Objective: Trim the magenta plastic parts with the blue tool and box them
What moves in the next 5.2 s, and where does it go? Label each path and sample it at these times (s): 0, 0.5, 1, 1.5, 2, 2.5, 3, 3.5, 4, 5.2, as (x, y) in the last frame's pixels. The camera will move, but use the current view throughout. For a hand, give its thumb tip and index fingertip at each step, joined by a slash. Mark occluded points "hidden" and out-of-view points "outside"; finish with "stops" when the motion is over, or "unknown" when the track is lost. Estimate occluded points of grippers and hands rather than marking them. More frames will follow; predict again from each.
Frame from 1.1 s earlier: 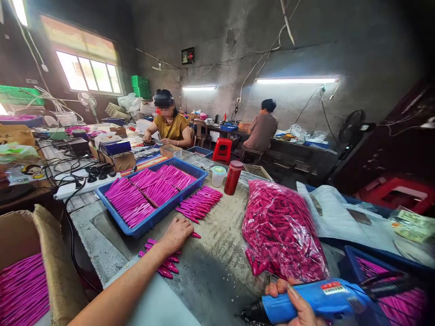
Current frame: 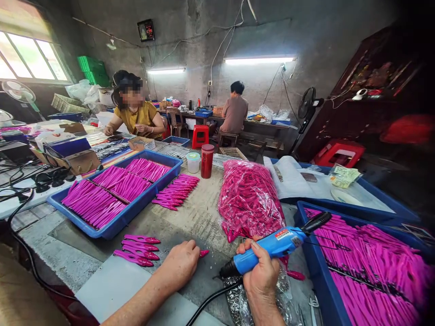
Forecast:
blue electric screwdriver: (273, 246) (272, 246) (272, 246) (271, 245) (272, 245) (272, 245) (271, 241) (233, 213) (228, 212) (258, 231)
magenta plastic part: (200, 254) (201, 250) (195, 245) (194, 245) (196, 245) (196, 246) (197, 245) (199, 246) (199, 246) (205, 250)
left hand: (193, 256)/(195, 261) (194, 254)/(196, 258) (192, 248)/(191, 254) (191, 247)/(191, 254) (191, 249)/(192, 251) (193, 250)/(193, 253) (194, 249)/(194, 253) (195, 250)/(197, 252) (195, 250)/(197, 252) (200, 252)/(201, 258)
right hand: (254, 241)/(256, 240) (254, 241)/(256, 240) (255, 241)/(257, 240) (255, 240)/(257, 240) (255, 241)/(257, 239) (254, 241)/(256, 240) (248, 236)/(253, 234) (212, 216)/(220, 212) (207, 215)/(216, 210) (230, 228)/(241, 224)

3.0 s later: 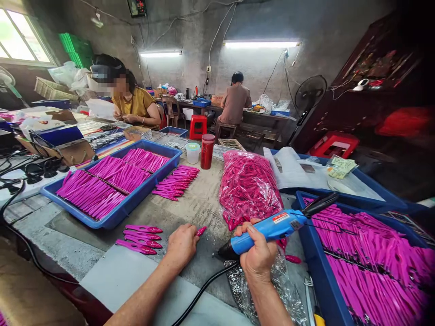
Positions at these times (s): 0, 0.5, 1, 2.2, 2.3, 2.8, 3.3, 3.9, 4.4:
blue electric screwdriver: (272, 228) (236, 203) (230, 202) (261, 219) (265, 221) (265, 222) (243, 207) (226, 198) (226, 199)
magenta plastic part: (198, 234) (200, 234) (200, 234) (205, 238) (207, 240) stops
left hand: (195, 237)/(195, 241) (196, 238)/(197, 240) (196, 238)/(198, 240) (201, 240)/(201, 246) (203, 242)/(203, 248) stops
right hand: (249, 224)/(253, 222) (214, 206)/(222, 202) (209, 205)/(218, 200) (233, 216)/(243, 213) (237, 219)/(247, 215) (239, 219)/(248, 216) (221, 209)/(230, 204) (207, 205)/(215, 202) (206, 204)/(215, 201)

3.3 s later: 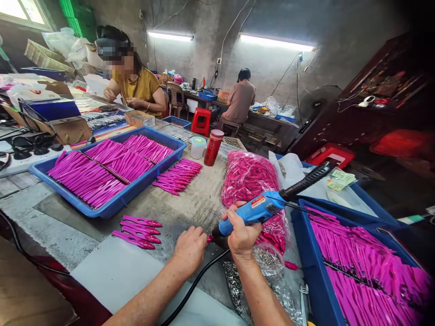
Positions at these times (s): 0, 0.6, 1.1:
blue electric screwdriver: (254, 211) (235, 199) (236, 200)
right hand: (230, 210)/(239, 206) (214, 204)/(222, 202) (214, 204)/(223, 201)

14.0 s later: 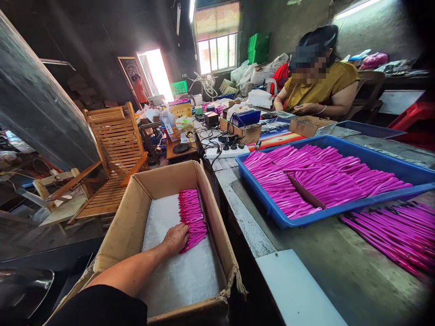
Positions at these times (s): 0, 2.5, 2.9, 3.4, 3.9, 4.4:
bunch of magenta plastic parts: (192, 237) (205, 246) hidden hidden hidden hidden
left hand: (188, 235)/(188, 237) (220, 227)/(214, 222) (368, 274)/(358, 270) outside outside outside

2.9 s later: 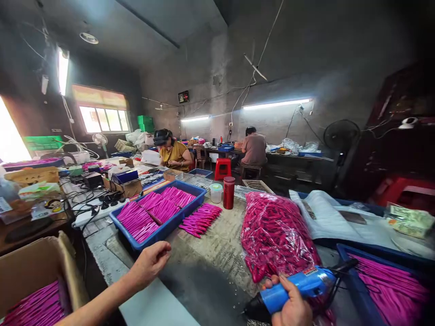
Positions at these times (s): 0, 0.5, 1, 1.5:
left hand: (168, 255)/(169, 257) (207, 262)/(219, 261) (210, 255)/(219, 257) (226, 272)/(232, 276)

